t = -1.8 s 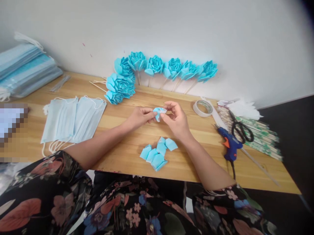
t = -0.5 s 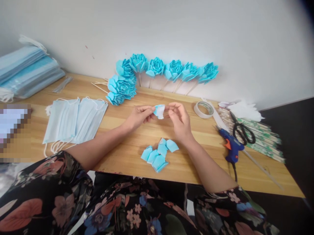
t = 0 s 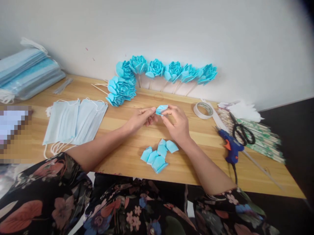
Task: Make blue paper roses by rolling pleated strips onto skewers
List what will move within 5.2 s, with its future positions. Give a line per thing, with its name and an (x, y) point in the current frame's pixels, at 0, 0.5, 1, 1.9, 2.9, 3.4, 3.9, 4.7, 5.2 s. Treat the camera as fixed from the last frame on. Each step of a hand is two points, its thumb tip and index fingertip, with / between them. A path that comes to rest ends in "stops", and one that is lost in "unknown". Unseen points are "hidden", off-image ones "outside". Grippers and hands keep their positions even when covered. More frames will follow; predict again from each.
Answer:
small folded blue petal piece: (161, 110) (159, 112) (159, 111) (160, 112) (158, 117) (158, 117) stops
left hand: (159, 107)/(156, 119) (158, 110)/(153, 117) (158, 110)/(153, 117) (160, 115)/(154, 118) (159, 116)/(154, 120) (158, 115)/(154, 119) (160, 114)/(156, 117) stops
right hand: (163, 116)/(162, 116) (161, 117)/(160, 117) (161, 115)/(163, 116) (161, 115)/(162, 105) (164, 115)/(162, 114) (165, 115)/(161, 116) (164, 116)/(160, 117) (165, 115)/(161, 111) (162, 116)/(160, 115)

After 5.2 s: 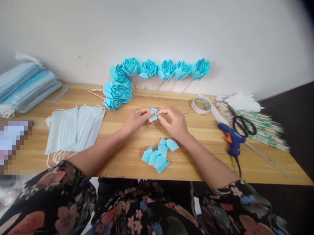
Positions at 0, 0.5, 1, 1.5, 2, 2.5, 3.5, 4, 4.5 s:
left hand: (157, 111)/(154, 117) (155, 111)/(151, 116) (154, 109)/(151, 113) (156, 111)/(153, 115) (154, 108)/(150, 115) (154, 109)/(151, 115) (152, 107)/(149, 113) (156, 112)/(154, 117) (158, 111)/(155, 119)
right hand: (160, 115)/(157, 115) (157, 118)/(152, 116) (161, 111)/(157, 114) (159, 116)/(159, 119) (161, 115)/(160, 109) (155, 118)/(154, 119) (156, 120)/(158, 105) (155, 117)/(156, 107) (156, 119)/(156, 107)

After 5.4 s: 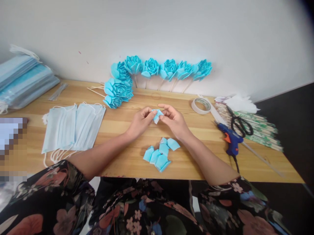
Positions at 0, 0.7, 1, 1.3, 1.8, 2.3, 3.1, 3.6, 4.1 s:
left hand: (158, 110)/(152, 118) (157, 108)/(156, 115) (157, 111)/(154, 117) (154, 109)/(152, 114) (156, 109)/(153, 115) (157, 108)/(156, 119) (156, 110)/(159, 110) (160, 113)/(158, 120) (160, 115)/(154, 118)
right hand: (158, 116)/(158, 106) (162, 117)/(160, 103) (161, 117)/(159, 103) (166, 110)/(164, 106) (162, 112)/(163, 115) (164, 111)/(165, 114) (166, 110)/(169, 108) (164, 111)/(169, 106) (163, 112)/(166, 111)

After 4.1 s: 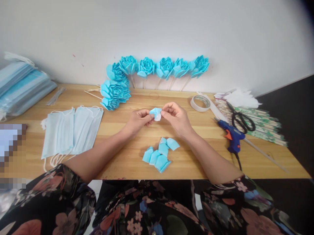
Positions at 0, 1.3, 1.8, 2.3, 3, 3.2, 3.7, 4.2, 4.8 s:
left hand: (157, 115)/(152, 119) (154, 117)/(157, 117) (156, 117)/(156, 120) (159, 116)/(154, 119) (156, 115)/(151, 119) (155, 115)/(151, 119) (156, 112)/(150, 109) (157, 114)/(153, 118) (158, 116)/(155, 116)

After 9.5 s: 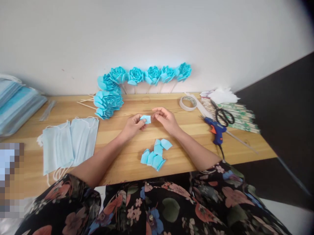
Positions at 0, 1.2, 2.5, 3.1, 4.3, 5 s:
small folded blue petal piece: (146, 119) (144, 117) (145, 119) (143, 117) (134, 109) (140, 118)
thin white tape roll: (188, 102) (175, 107) (155, 124) (153, 123) (152, 115) (153, 108)
left hand: (149, 120)/(145, 122) (146, 116)/(143, 119) (146, 119)/(144, 119) (144, 118)/(142, 118) (135, 109)/(135, 111) (139, 120)/(141, 118)
right hand: (155, 115)/(152, 111) (180, 114)/(177, 114) (164, 131)/(158, 130) (160, 129)/(158, 130) (158, 121)/(158, 118) (155, 117)/(152, 111)

